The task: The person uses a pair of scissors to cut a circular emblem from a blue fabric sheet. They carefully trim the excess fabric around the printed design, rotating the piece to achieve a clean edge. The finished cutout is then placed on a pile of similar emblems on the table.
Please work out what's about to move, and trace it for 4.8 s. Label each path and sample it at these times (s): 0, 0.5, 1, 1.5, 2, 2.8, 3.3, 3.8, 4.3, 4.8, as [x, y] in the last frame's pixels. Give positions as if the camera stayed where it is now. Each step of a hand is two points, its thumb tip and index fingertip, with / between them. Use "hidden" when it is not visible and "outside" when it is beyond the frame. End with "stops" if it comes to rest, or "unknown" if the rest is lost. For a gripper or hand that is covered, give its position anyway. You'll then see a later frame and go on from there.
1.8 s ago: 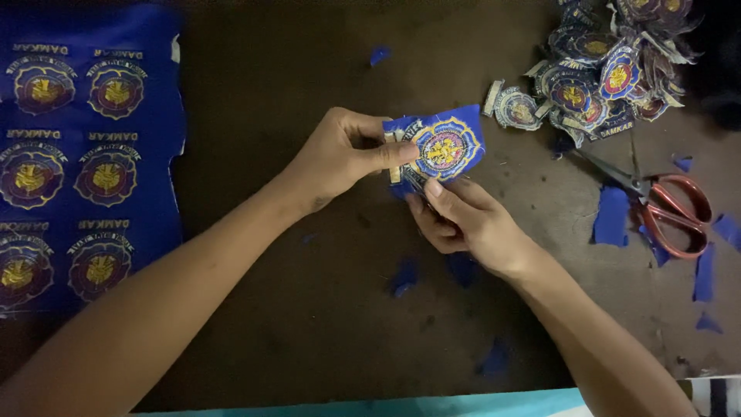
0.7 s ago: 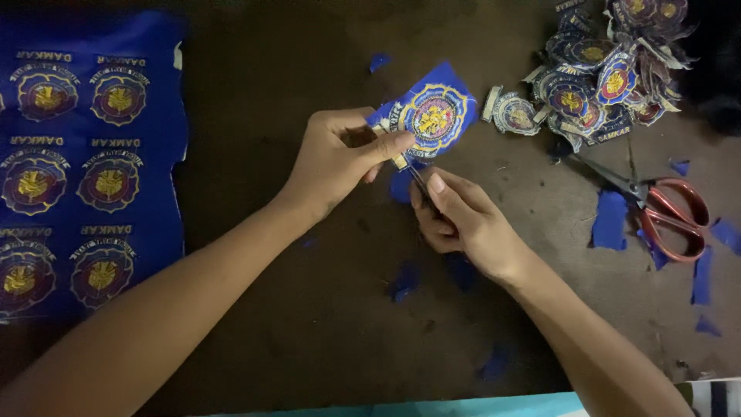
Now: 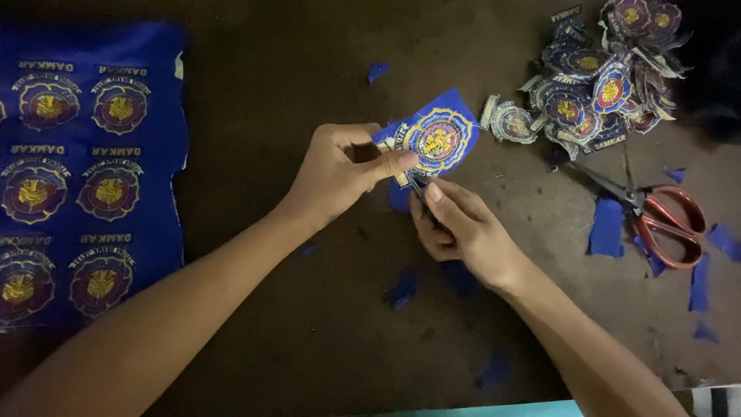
left hand: [422, 155]/[385, 176] [421, 157]/[385, 177] [421, 162]/[388, 179] [421, 160]/[390, 178] [416, 158]/[385, 177] [407, 158]/[392, 165] [407, 164]/[389, 173] stops

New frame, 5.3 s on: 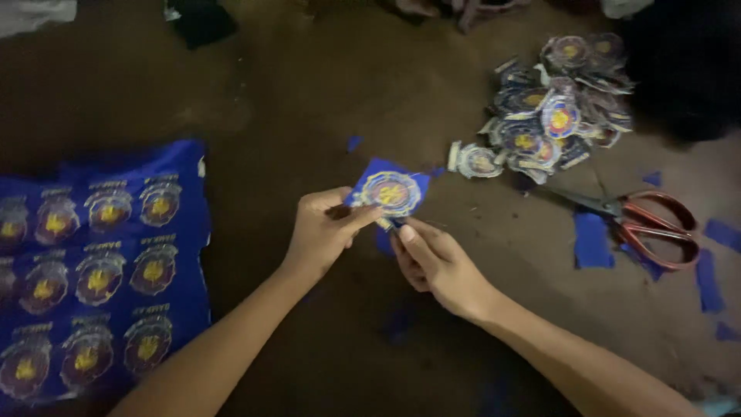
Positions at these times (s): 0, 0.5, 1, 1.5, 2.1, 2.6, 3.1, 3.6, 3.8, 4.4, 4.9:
blue fabric emblem patch: [388, 193] [394, 191] [387, 186] [396, 202] [383, 186] [387, 188] [392, 194] [382, 210] [377, 216] [381, 223] [382, 222]
small thread snips: [397, 229] [396, 233] [416, 224] [422, 239] [440, 215] [453, 211] [462, 208] [452, 214] [444, 218] [439, 215] [438, 211]
left hand: [383, 211]/[366, 222] [382, 210]/[370, 215] [383, 208]/[368, 217] [389, 222]/[374, 221] [380, 208]/[365, 211] [384, 211]/[367, 213] [389, 217]/[373, 216] [397, 217]/[388, 208] [397, 225]/[387, 212] [361, 185]/[366, 189] [360, 186]/[364, 195]
right hand: [405, 227]/[397, 259] [405, 224]/[399, 260] [420, 211]/[402, 236] [382, 239]/[397, 269] [409, 221]/[398, 224] [426, 209]/[413, 221] [421, 209]/[411, 205] [409, 218]/[409, 222] [400, 223]/[402, 226] [405, 224]/[407, 230] [411, 215]/[406, 218]

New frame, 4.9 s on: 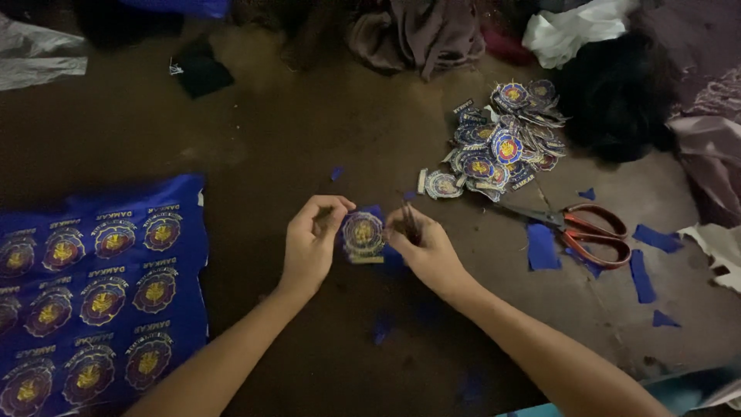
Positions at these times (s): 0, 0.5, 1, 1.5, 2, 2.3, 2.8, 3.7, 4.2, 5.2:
blue fabric emblem patch: [364, 235] [365, 243] [370, 236] [371, 237] [374, 221] [364, 226] [347, 223] [348, 229] [349, 229] [355, 238]
small thread snips: [411, 225] [393, 236] [391, 232] [399, 230] [430, 214] [421, 222] [383, 228] [380, 238] stops
left hand: [343, 205]/[347, 213] [350, 214]/[351, 224] [361, 222]/[359, 231] [359, 224]/[358, 230] [339, 209]/[345, 222] [386, 248]/[372, 233] [371, 226]/[359, 232] [368, 229]/[357, 243] [366, 232]/[354, 242] [367, 235]/[356, 243]
right hand: [388, 229]/[384, 232] [388, 248]/[395, 219] [388, 237]/[399, 229] [385, 232]/[392, 230] [392, 222]/[393, 221] [384, 232]/[386, 234] [382, 234]/[374, 244] [388, 237]/[376, 256] [387, 236]/[382, 257] [385, 241]/[386, 260]

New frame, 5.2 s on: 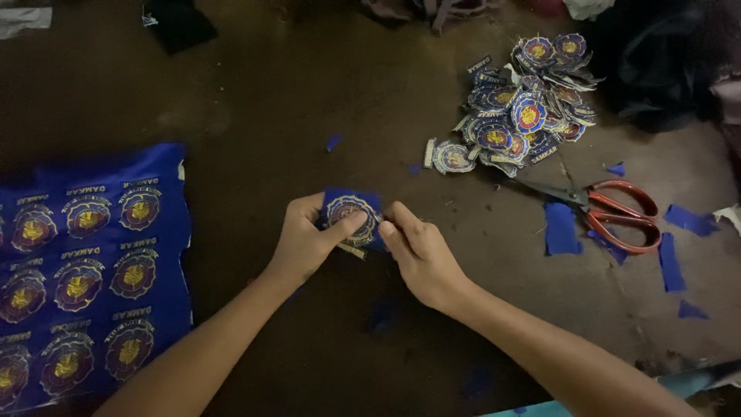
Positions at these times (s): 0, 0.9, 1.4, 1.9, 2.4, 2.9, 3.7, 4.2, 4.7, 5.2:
left hand: [366, 217]/[354, 225] [372, 215]/[358, 224] [368, 219]/[357, 223] [370, 219]/[360, 223] [371, 216]/[365, 220] [371, 223]/[357, 228] [372, 221]/[363, 222] [367, 219]/[357, 221] [371, 222]/[361, 221] [378, 229]/[366, 224]
right hand: [386, 224]/[387, 244] [387, 223]/[385, 242] [385, 222]/[386, 241] [385, 225]/[383, 238] [389, 224]/[385, 242] [386, 225]/[385, 234] [385, 221]/[364, 240] [386, 221]/[382, 245] stops

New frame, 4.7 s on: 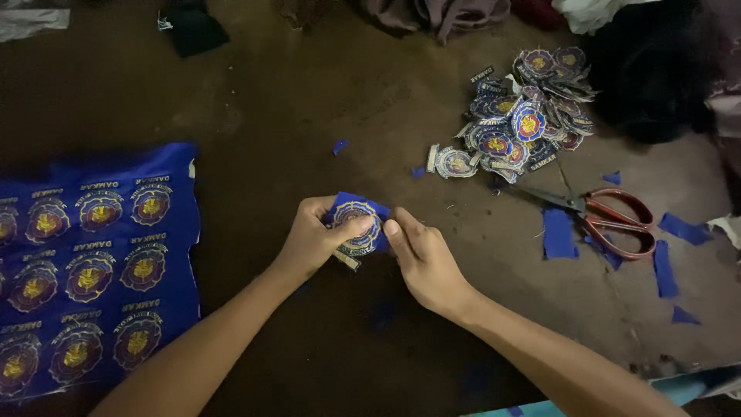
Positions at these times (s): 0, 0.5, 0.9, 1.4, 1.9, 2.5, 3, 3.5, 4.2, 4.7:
blue fabric emblem patch: [357, 226] [363, 231] [364, 233] [362, 239] [361, 240] [364, 238] [373, 242] [364, 227] [352, 209] [352, 209]
small thread snips: hidden hidden hidden hidden hidden hidden [400, 212] [415, 222] [388, 210] [387, 218]
left hand: [377, 222]/[368, 222] [384, 229]/[373, 224] [382, 228]/[374, 227] [378, 227]/[375, 230] [375, 230]/[372, 233] [379, 223]/[379, 220] [386, 221]/[382, 223] [372, 207]/[368, 202] [380, 214]/[370, 212] [376, 211]/[367, 210]
right hand: [393, 222]/[393, 248] [395, 222]/[393, 245] [393, 223]/[395, 244] [394, 221]/[401, 242] [391, 219]/[399, 243] [390, 224]/[396, 222] [393, 208]/[391, 205] [380, 224]/[384, 231] [396, 216]/[386, 230] [393, 218]/[390, 238]

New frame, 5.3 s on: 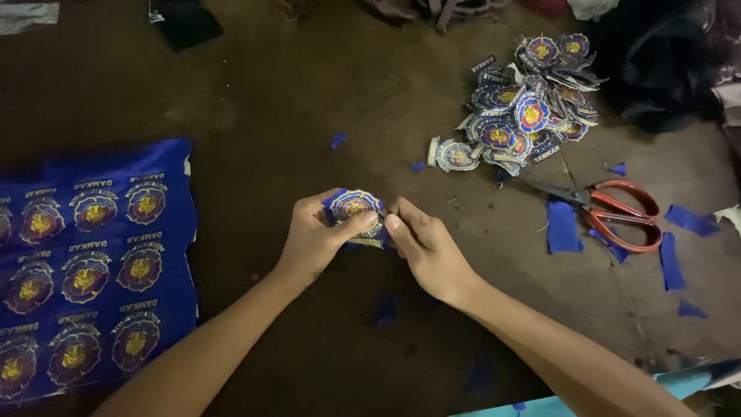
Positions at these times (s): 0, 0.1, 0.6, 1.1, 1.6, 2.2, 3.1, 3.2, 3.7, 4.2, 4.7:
blue fabric emblem patch: [353, 214] [354, 215] [359, 218] [362, 223] [363, 230] [364, 231] [352, 220] [354, 220] [358, 225] stops
left hand: [377, 216]/[366, 210] [378, 218]/[366, 210] [380, 216]/[371, 208] [379, 217]/[372, 209] [383, 220]/[375, 209] [381, 222]/[376, 213] [379, 220]/[368, 218] [379, 222]/[368, 222] [383, 225]/[374, 224] stops

